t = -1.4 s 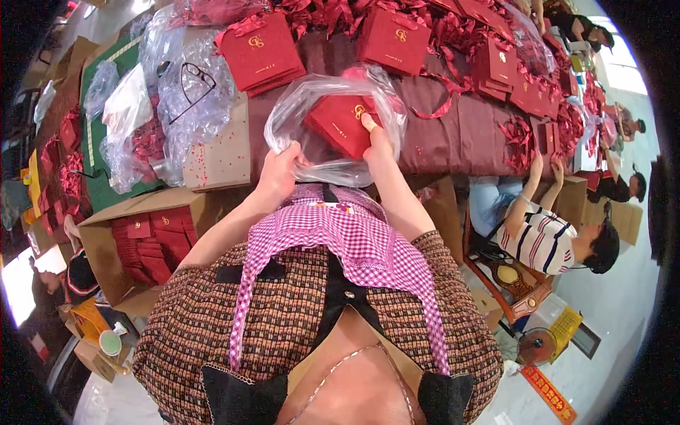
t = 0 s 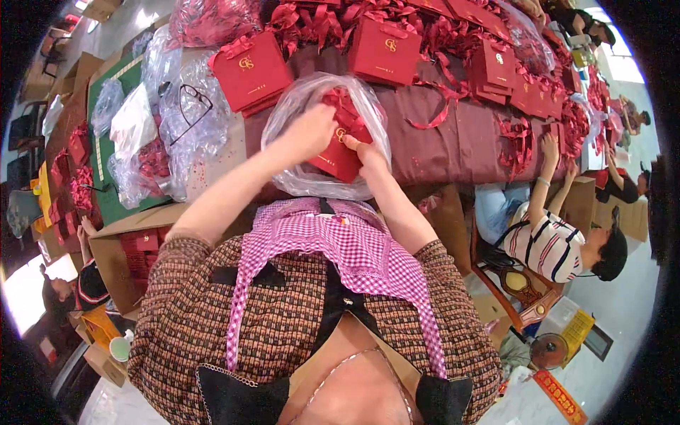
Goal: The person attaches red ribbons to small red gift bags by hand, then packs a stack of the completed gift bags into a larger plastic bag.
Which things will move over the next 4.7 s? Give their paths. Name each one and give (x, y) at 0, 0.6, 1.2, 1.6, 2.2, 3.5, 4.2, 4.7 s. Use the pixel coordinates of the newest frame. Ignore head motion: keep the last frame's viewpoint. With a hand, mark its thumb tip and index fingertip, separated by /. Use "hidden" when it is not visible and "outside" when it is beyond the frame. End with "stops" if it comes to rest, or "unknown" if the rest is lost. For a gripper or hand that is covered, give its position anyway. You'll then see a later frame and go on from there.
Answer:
clear plastic bag: (325, 136) (325, 136) (325, 136) (324, 132) (322, 132) (330, 124) (334, 121) (334, 121)
stack of red gift bags: (338, 143) (330, 137) (328, 132) (329, 136) (326, 140) (338, 130) stops
left hand: (333, 126)/(333, 110) (346, 155)/(328, 114) (347, 151)/(331, 111) (325, 153)/(305, 114) (305, 148)/(292, 121) (328, 155)/(324, 122) (328, 163)/(325, 124) (327, 164)/(324, 124)
right hand: (345, 135)/(355, 129) (347, 152)/(349, 151) (335, 127)/(350, 99) (341, 123)/(348, 101) (338, 122)/(344, 108) (330, 99)/(322, 83) (397, 110)/(389, 106) (434, 89)/(434, 80)

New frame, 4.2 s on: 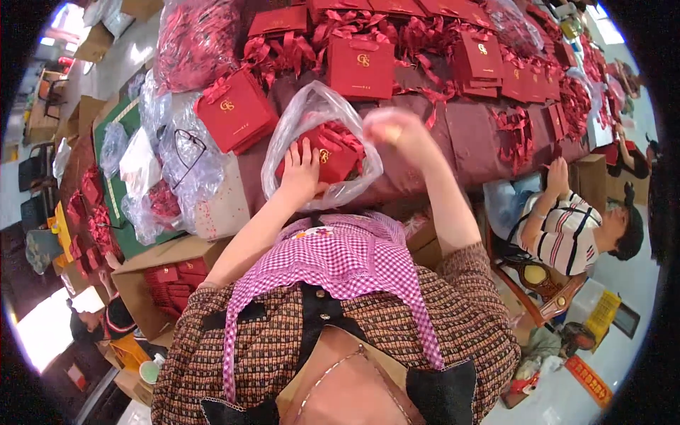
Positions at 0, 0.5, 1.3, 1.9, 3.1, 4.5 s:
stack of red gift bags: (360, 66) (360, 66) (349, 73) (349, 72) (395, 108) (413, 101)
right hand: (376, 130)/(369, 127) (422, 93)/(421, 84) (359, 72)/(364, 69) (358, 71)/(361, 67) (401, 117)/(408, 87) (408, 117)/(421, 106)

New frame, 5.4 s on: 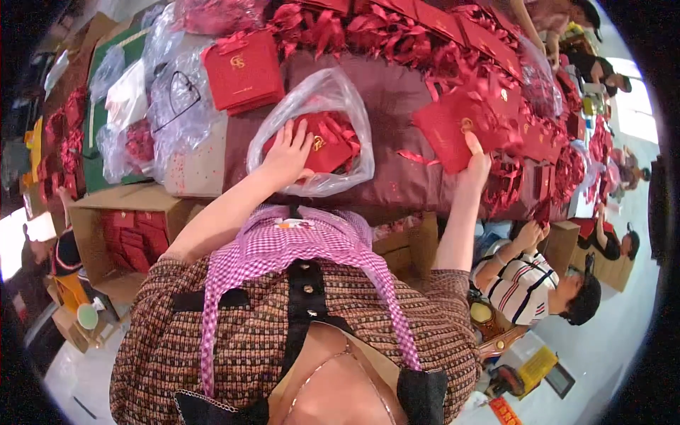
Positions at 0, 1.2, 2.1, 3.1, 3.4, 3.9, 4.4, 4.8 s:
stack of red gift bags: (459, 127) (328, 162) (321, 151) (318, 152) (316, 152) (313, 144) (307, 146) (305, 147)
left hand: (309, 175)/(309, 135) (304, 155)/(311, 132) (300, 146)/(281, 116) (310, 154)/(282, 120) (312, 160)/(279, 113) (310, 154)/(279, 111) stops
right hand: (474, 133)/(472, 125) (330, 158)/(287, 143) (312, 144)/(291, 129) (311, 144)/(289, 128) (304, 126)/(295, 118) (354, 172)/(362, 160) (341, 216)/(339, 215) (325, 211)/(326, 203)

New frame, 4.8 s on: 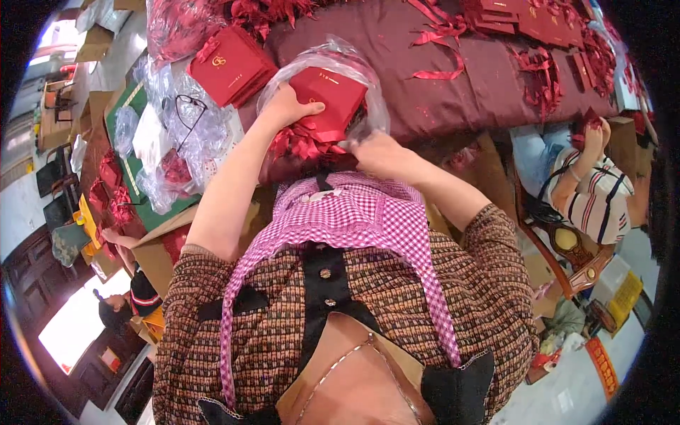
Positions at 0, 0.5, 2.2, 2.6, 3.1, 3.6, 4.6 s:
stack of red gift bags: (321, 106) (328, 106) (316, 116) (312, 105) (313, 107) (308, 107) (305, 110)
left hand: (322, 107)/(280, 81) (323, 106)/(292, 93) (315, 114)/(309, 86) (321, 132)/(301, 93) (321, 133)/(302, 96) (318, 132)/(301, 93) (313, 136)/(298, 96)
right hand: (362, 161)/(361, 153) (350, 131)/(348, 126) (335, 133)/(319, 86) (340, 130)/(321, 84) (335, 132)/(318, 86) (335, 131)/(321, 88) (330, 134)/(318, 90)

